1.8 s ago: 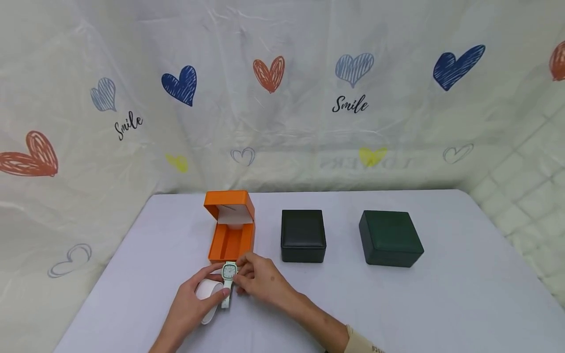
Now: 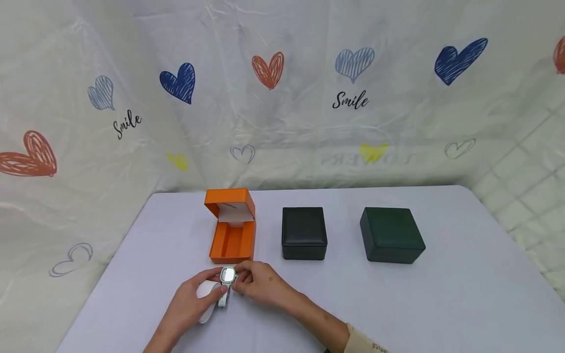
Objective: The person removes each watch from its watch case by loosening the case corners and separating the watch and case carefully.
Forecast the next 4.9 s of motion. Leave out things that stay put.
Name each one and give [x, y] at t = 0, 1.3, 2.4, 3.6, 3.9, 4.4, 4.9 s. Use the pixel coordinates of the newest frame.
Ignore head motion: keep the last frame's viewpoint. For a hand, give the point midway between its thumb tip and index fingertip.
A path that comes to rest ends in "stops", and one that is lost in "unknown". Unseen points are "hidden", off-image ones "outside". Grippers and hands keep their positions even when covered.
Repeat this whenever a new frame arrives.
white watch cushion: [207, 298] [214, 276] [222, 265] [228, 247] [226, 244] [225, 241] [226, 237]
left hand: [233, 279] [220, 254] [227, 246] [230, 246] [228, 245] [226, 241] [226, 236]
right hand: [239, 283] [232, 275] [238, 265] [245, 247] [244, 246] stops

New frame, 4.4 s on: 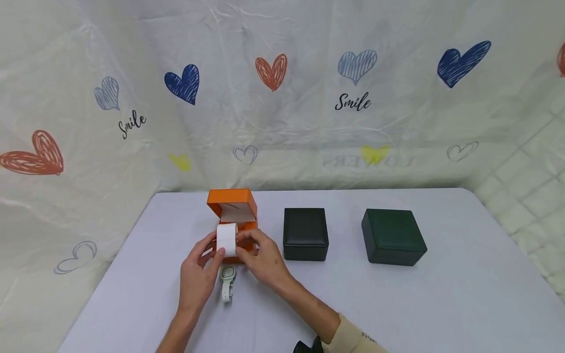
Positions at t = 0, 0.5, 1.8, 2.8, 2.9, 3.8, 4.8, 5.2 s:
left hand: [228, 240] [228, 236] [234, 239] [236, 241] [236, 241] [238, 240] [241, 236] [257, 239]
right hand: [243, 245] [243, 243] [246, 245] [248, 243] [248, 244] [250, 241] [257, 234] [277, 225]

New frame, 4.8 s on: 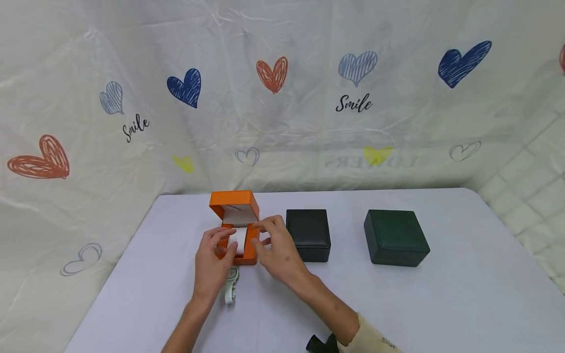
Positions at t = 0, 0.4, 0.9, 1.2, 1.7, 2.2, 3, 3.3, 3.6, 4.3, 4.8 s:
left hand: [243, 238] [259, 241] [274, 242] [283, 246] [290, 246] [296, 246] [298, 245] [298, 242] [299, 241] [300, 242] [302, 247]
right hand: [259, 235] [278, 226] [312, 222] [325, 224] [327, 229] [325, 233] [329, 233] [329, 233] [329, 233] [329, 225] [331, 218]

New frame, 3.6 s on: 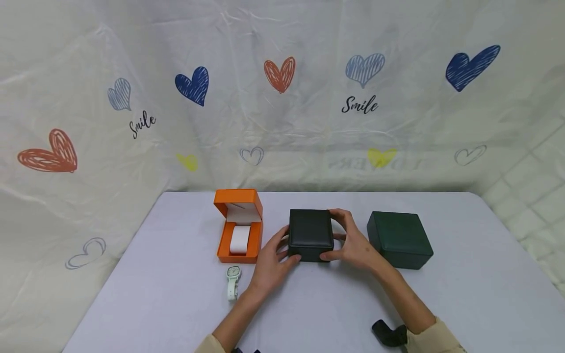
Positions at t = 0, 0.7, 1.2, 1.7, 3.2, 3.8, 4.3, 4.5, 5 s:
black watch box: [311, 235] [311, 234] [311, 233] [311, 232] [311, 226] stops
right hand: [332, 234] [332, 226] [335, 219] [334, 211] [336, 203] [337, 200] [337, 200] [336, 204] [330, 219]

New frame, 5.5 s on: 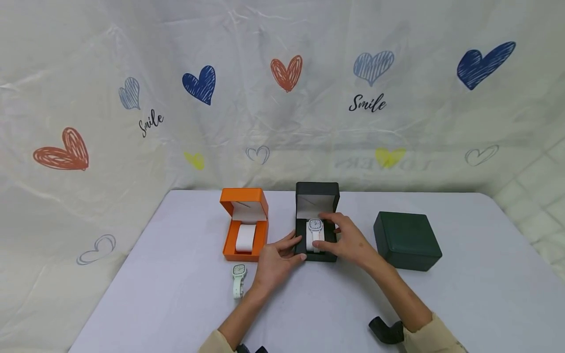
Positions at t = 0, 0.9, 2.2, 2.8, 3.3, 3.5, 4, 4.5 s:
left hand: [311, 246] [311, 247] [310, 246] [313, 234] [314, 234] [315, 231] [318, 234] [319, 235]

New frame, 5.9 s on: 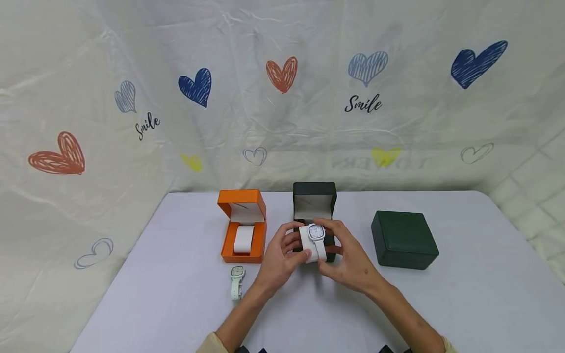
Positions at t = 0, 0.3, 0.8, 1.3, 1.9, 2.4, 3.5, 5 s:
white wristwatch: [319, 238] [317, 239] [318, 240] [318, 241] [321, 241] [327, 237] [320, 246] [316, 259]
white watch cushion: [309, 243] [309, 245] [310, 246] [309, 247] [309, 250] [303, 250] [302, 264] [299, 279]
left hand: [314, 239] [313, 240] [313, 239] [314, 239] [314, 243] [312, 239] [325, 248] [323, 263]
right hand: [324, 243] [323, 243] [326, 244] [324, 244] [325, 234] [331, 226] [328, 236] [325, 252]

